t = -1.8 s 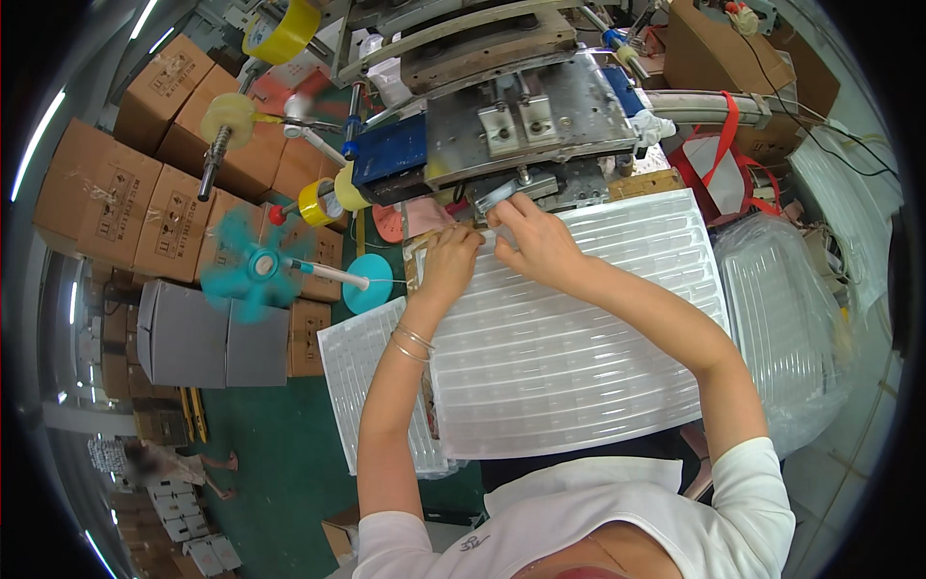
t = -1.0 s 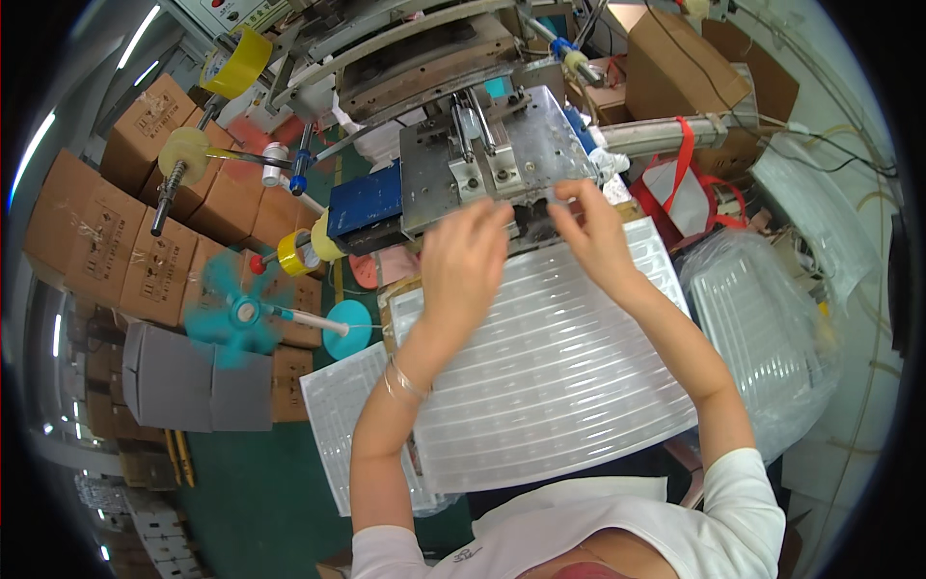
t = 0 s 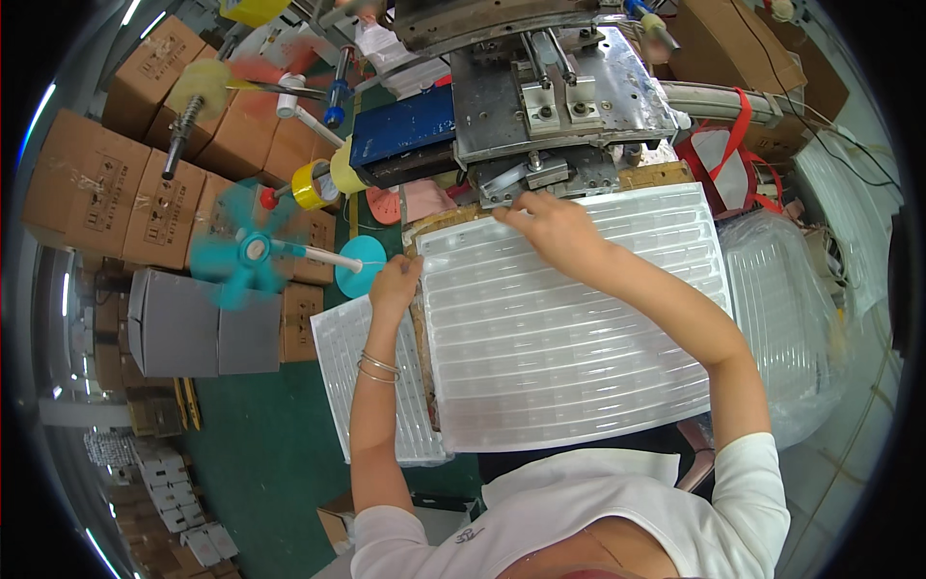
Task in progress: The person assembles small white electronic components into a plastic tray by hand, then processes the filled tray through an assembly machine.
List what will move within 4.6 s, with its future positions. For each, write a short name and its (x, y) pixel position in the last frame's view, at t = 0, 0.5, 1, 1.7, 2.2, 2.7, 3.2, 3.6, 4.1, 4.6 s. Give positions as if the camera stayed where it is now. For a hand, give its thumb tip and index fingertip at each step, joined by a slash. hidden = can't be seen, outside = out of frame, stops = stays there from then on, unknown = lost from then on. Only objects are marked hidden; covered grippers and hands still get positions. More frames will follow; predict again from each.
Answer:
small translucent plastic tube: hidden (544, 221) (618, 214) (558, 54) (545, 52) hidden hidden hidden hidden hidden
left hand: (414, 261)/(406, 270) (456, 234)/(459, 221) (475, 216)/(484, 187) (605, 241)/(584, 193) (523, 425)/(455, 427) (512, 237)/(502, 223) (486, 229)/(484, 208) (518, 225)/(521, 206) (497, 204)/(495, 191) (583, 79)/(566, 56)
right hand: (529, 227)/(506, 210) (551, 236)/(541, 218) (621, 232)/(608, 208) (564, 66)/(561, 52) (559, 67)/(559, 38) (548, 235)/(533, 226) (520, 431)/(485, 422) (452, 450)/(422, 438) (458, 442)/(444, 431) (652, 160)/(644, 146)

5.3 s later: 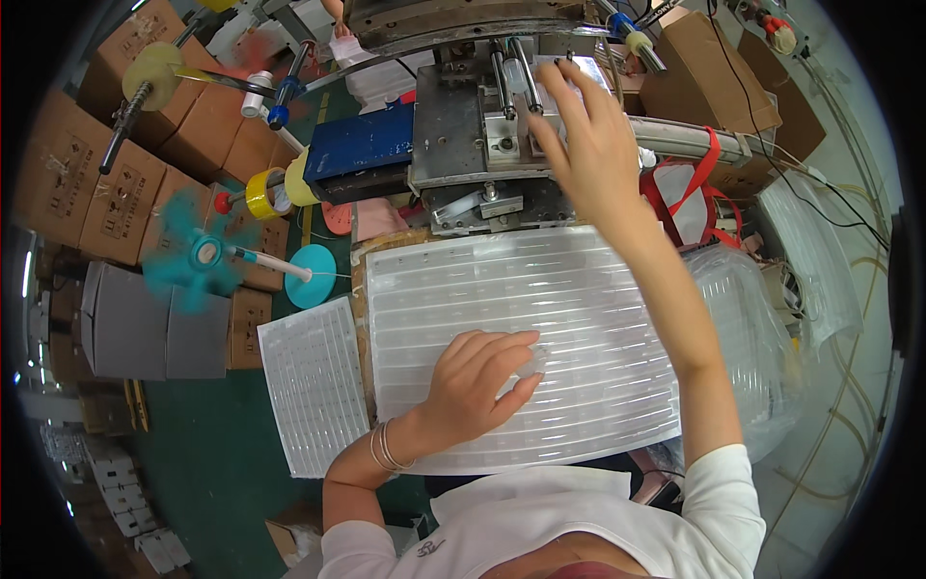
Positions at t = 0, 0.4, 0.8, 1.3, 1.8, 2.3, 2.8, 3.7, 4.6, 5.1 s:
small translucent plastic tube: (532, 360) (545, 357) (476, 359) (427, 260) hidden hidden hidden hidden hidden hidden
small translucent plastic tube: (515, 77) hidden hidden hidden (489, 99) hidden hidden hidden hidden hidden
small translucent plastic tube: hidden hidden hidden (547, 249) (537, 100) (519, 72) (519, 72) (519, 72) (340, 325) (350, 321)
small translucent plastic tube: hidden hidden hidden hidden hidden hidden hidden (600, 246) (513, 80) hidden
left hand: (532, 376)/(531, 357) (511, 337)/(532, 325) (461, 339)/(480, 339) (428, 265)/(434, 252) (500, 123)/(496, 89) (480, 249)/(479, 237) (505, 259)/(510, 241) (488, 195)/(482, 165) (332, 308)/(342, 305) (363, 313)/(364, 319)
right hand: (534, 122)/(537, 90) (517, 357)/(506, 351) (525, 258)/(517, 248) (538, 268)/(535, 251) (537, 112)/(540, 85) (554, 158)/(553, 127) (558, 256)/(550, 249) (591, 221)/(593, 219) (511, 99)/(515, 81) (564, 227)/(551, 207)

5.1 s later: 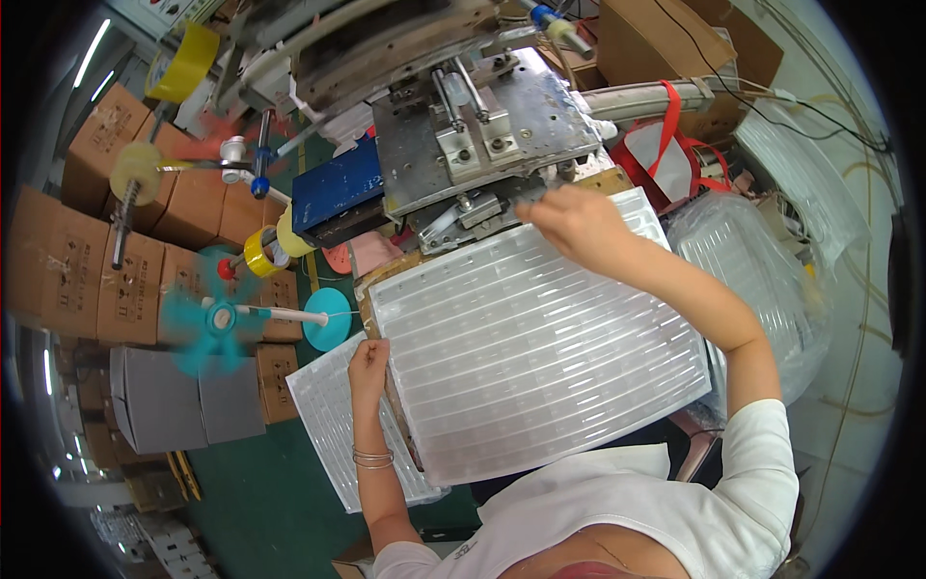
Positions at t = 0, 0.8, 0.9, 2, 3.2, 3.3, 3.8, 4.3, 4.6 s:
small translucent plastic tube: hidden (553, 257) (555, 252) (460, 89) (460, 89) (460, 89) hidden hidden hidden
small translucent plastic tube: hidden hidden hidden hidden (612, 206) (611, 214) (604, 235) (586, 235) (589, 247)
left hand: (383, 342)/(385, 347) (417, 297)/(419, 283) (421, 298)/(422, 284) (529, 257)/(525, 239) (561, 239)/(569, 221) (563, 239)/(567, 219) (574, 277)/(579, 257) (518, 297)/(524, 275) (483, 298)/(482, 275)
right hand: (547, 220)/(531, 203) (540, 259)/(531, 247) (542, 261)/(530, 250) (477, 113)/(470, 80) (607, 214)/(601, 196) (603, 222)/(597, 205) (599, 242)/(592, 229) (575, 243)/(564, 224) (578, 253)/(568, 238)

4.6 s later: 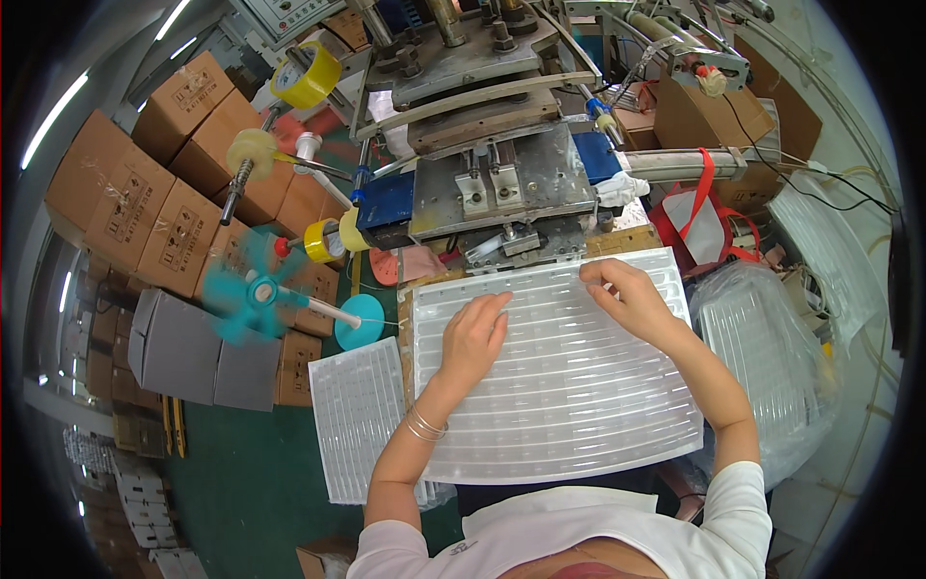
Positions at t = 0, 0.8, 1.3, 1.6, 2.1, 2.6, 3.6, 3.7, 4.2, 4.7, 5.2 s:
small translucent plastic tube: hidden (482, 237) (540, 280) hidden hidden hidden hidden hidden hidden hidden hidden
small translucent plastic tube: (602, 285) (507, 130) (513, 132) hidden hidden hidden (565, 275) (604, 267) (624, 267) hidden hidden
small translucent plastic tube: hidden hidden hidden hidden (647, 227) (611, 210) (512, 135) (512, 135) (507, 147) (501, 159) (495, 173)
small translucent plastic tube: hidden hidden hidden hidden hidden hidden hidden hidden hidden (617, 231) (551, 151)
left hand: (503, 317)/(506, 297) (491, 248)/(482, 228) (547, 289)/(540, 265) (607, 272)/(611, 259) (590, 265)/(592, 242) (483, 243)/(469, 218) (571, 284)/(564, 263) (603, 279)/(602, 256) (616, 277)/(615, 262) (486, 253)/(478, 230) (510, 184)/(496, 162)
right hand: (592, 291)/(585, 277) (513, 148)/(509, 138) (615, 189)/(609, 173) (633, 271)/(619, 263) (650, 225)/(645, 207) (620, 223)/(606, 196) (624, 206)/(618, 197) (645, 237)/(635, 226) (663, 254)/(657, 242) (623, 244)/(612, 223) (547, 164)/(548, 138)

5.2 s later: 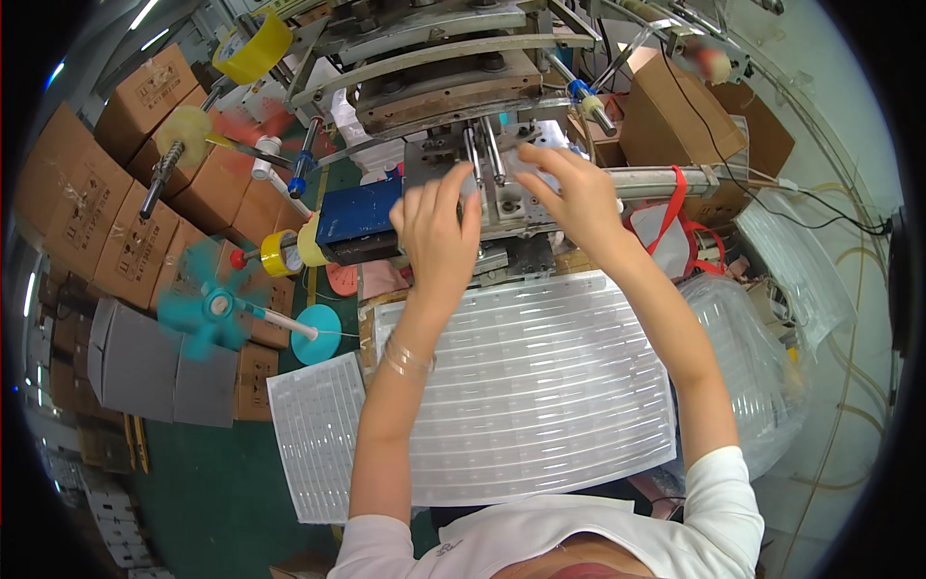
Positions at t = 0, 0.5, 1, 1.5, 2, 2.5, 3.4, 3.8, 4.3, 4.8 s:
small translucent plastic tube: (522, 162) (470, 144) (470, 144) (470, 144) (470, 144) (376, 280) (347, 366) hidden hidden hidden
small translucent plastic tube: hidden hidden hidden hidden (540, 237) (497, 142) hidden hidden (463, 153) (387, 312)
small translucent plastic tube: hidden hidden hidden hidden hidden hidden hidden (482, 293) (532, 186) (486, 148)
left hand: (487, 199)/(473, 175) (603, 302)/(602, 284) (613, 287)/(610, 279) (370, 365)/(365, 351) (457, 234)/(438, 203) (371, 282)/(365, 281) (365, 357)/(362, 357) (397, 328)/(398, 310) (475, 179)/(466, 157) (394, 323)/(388, 305)
right hand: (526, 178)/(529, 151) (568, 177)/(574, 144) (631, 235)/(626, 223) (419, 332)/(403, 326) (544, 249)/(541, 230) (497, 149)/(499, 140) (396, 346)/(397, 334) (482, 301)/(470, 286) (528, 199)/(533, 174) (510, 151)/(510, 139)

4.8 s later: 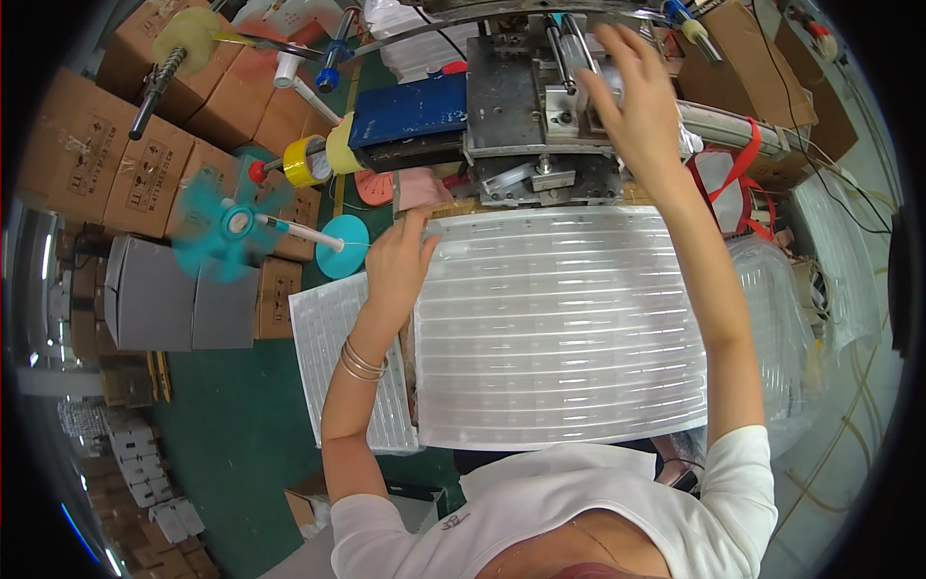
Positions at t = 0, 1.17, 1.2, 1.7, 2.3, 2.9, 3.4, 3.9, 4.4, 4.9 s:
small translucent plastic tube: hidden (533, 184) (543, 181) (618, 73) (577, 51) hidden hidden hidden (385, 260) (400, 272)
small translucent plastic tube: hidden hidden hidden hidden hidden (512, 250) (562, 178) (612, 110) (575, 52) hidden
left hand: (437, 241)/(432, 220) (453, 251)/(450, 233) (454, 249)/(450, 229) (575, 83)/(567, 47) (502, 218)/(494, 193) (481, 250)/(480, 233) (505, 212)/(505, 185) (570, 82)/(554, 59) (369, 246)/(376, 247) (415, 266)/(408, 274)
right hand: (600, 61)/(602, 47) (546, 215)/(528, 194) (551, 206)/(531, 182) (615, 94)/(620, 70) (610, 110)/(621, 73) (513, 264)/(504, 242) (571, 196)/(564, 174) (605, 123)/(613, 100) (599, 65)/(601, 42) (569, 245)/(545, 237)

